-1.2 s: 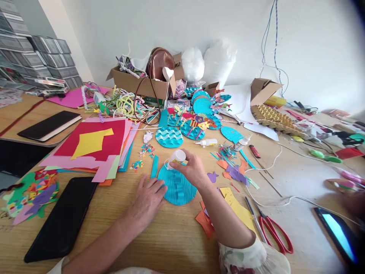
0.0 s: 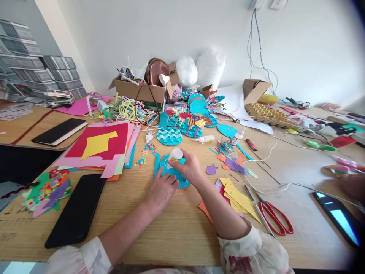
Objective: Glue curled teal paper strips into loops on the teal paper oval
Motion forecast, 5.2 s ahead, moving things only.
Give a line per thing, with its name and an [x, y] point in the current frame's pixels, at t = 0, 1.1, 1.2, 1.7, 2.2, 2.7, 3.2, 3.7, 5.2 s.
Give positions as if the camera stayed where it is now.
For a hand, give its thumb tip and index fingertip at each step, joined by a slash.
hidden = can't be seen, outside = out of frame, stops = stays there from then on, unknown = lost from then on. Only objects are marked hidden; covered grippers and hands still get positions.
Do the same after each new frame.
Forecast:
left hand: [176, 185]/[177, 186] [165, 187]/[171, 185] stops
right hand: [169, 161]/[173, 159] [164, 164]/[169, 165] [164, 164]/[169, 164] [162, 164]/[166, 161] [164, 166]/[168, 163] [164, 165]/[167, 161] [163, 164]/[167, 163] [166, 163]/[169, 158] [167, 164]/[170, 159]

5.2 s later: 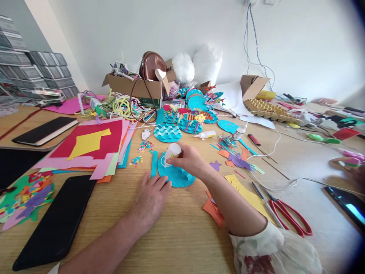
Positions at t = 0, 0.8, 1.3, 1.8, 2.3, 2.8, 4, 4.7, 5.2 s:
small white glue bottle: [173, 154] [170, 154] [170, 155] [168, 156] [168, 156] [170, 155] [178, 159] [176, 163] [176, 163]
right hand: [166, 161]/[169, 156] [163, 162]/[166, 155] [162, 161]/[166, 157] [161, 161]/[165, 157] [160, 161]/[165, 158] [161, 161]/[165, 157] [170, 164]/[175, 160] [168, 171]/[175, 166] [167, 172]/[175, 167]

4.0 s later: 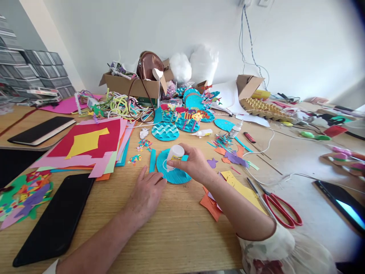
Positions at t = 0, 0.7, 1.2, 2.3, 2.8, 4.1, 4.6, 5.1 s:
right hand: [168, 161]/[173, 157] [166, 167]/[172, 163] [165, 168]/[172, 164] [166, 167]/[174, 164] [167, 168]/[172, 163] [168, 164]/[175, 160] [166, 169]/[172, 164] [164, 168]/[171, 163]

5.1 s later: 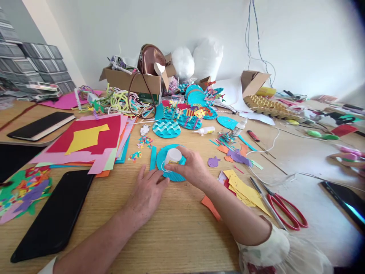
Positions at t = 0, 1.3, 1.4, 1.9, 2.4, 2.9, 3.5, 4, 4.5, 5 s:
small white glue bottle: [173, 158] [175, 157] [174, 157] [176, 156] [174, 157] [171, 158] [173, 157] [172, 158] [178, 156] [181, 164]
right hand: [165, 166]/[172, 161] [166, 163]/[172, 161] [166, 164]/[172, 162] [167, 162]/[174, 160] [166, 163]/[173, 161] [164, 162]/[173, 164] [166, 164]/[173, 161] [165, 164]/[172, 162] [169, 162]/[176, 159] [172, 171]/[181, 167]

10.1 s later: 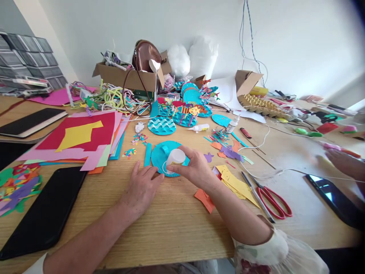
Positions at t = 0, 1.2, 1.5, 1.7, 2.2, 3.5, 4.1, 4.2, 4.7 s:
small white glue bottle: [176, 159] [178, 157] [182, 153] [179, 153] [174, 154] [177, 157] [177, 141] [171, 140] [163, 147]
right hand: [166, 166]/[174, 162] [169, 162]/[176, 160] [173, 158]/[178, 155] [170, 157]/[177, 155] [165, 160]/[171, 156] [169, 163]/[175, 160] [167, 145]/[173, 140] [162, 144]/[168, 141] [155, 152]/[160, 147]

